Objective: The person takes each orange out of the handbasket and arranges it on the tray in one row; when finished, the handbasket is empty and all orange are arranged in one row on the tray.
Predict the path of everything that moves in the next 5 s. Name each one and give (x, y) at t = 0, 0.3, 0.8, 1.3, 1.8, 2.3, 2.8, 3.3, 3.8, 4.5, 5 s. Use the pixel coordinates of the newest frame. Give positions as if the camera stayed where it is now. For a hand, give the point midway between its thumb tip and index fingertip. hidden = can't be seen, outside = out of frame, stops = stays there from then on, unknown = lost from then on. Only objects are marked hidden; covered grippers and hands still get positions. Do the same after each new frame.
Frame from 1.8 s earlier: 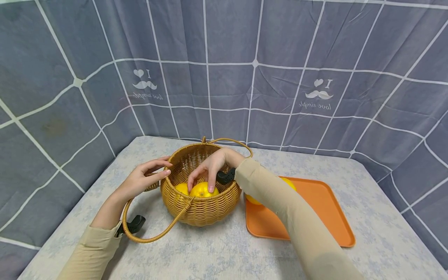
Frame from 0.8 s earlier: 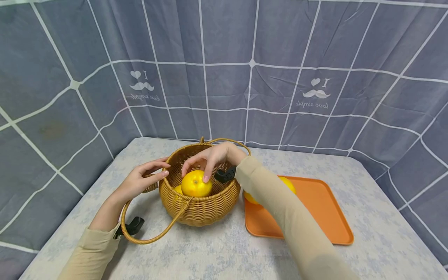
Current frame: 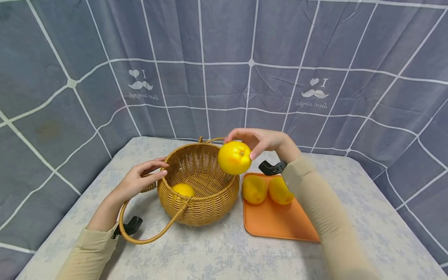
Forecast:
yellow orange: (234, 158) (271, 156) (302, 175) (316, 188) (312, 195) (309, 192) (306, 193) stops
right hand: (235, 151) (272, 150) (304, 170) (319, 186) (313, 193) (309, 191) stops

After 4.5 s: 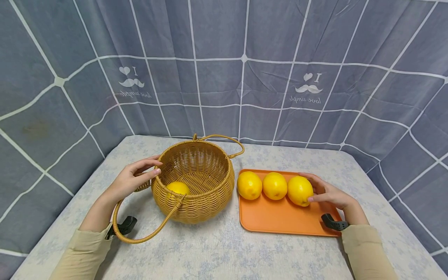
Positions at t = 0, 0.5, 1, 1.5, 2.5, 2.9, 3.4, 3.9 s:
right hand: (301, 187) (302, 186) (302, 185) (306, 179) (233, 137) (184, 140) (170, 166) (167, 178)

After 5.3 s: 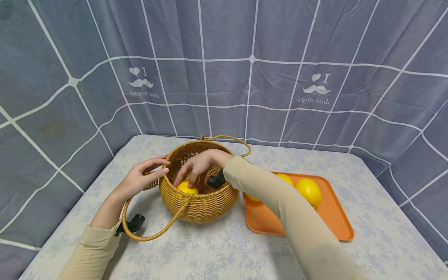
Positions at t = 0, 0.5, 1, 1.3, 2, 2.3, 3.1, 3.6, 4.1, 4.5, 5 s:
yellow orange: (187, 189) (186, 190) (185, 190) (185, 189) (185, 189) (185, 189) (184, 188) (187, 190) (189, 191) (188, 189) (189, 179)
right hand: (179, 188) (181, 191) (181, 189) (181, 189) (182, 190) (181, 191) (180, 191) (183, 193) (180, 193) (179, 189) (184, 172)

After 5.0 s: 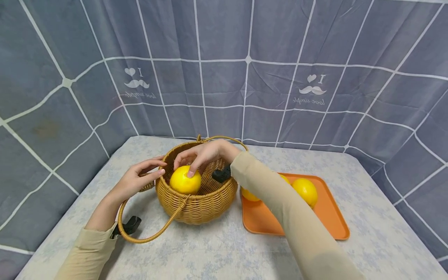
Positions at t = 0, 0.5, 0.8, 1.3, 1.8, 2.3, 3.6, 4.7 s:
yellow orange: (186, 180) (214, 156) (245, 148) (306, 154) (334, 182) (330, 194) stops
right hand: (180, 173) (213, 146) (249, 139) (310, 148) (342, 178) (334, 190) (332, 195) (332, 193)

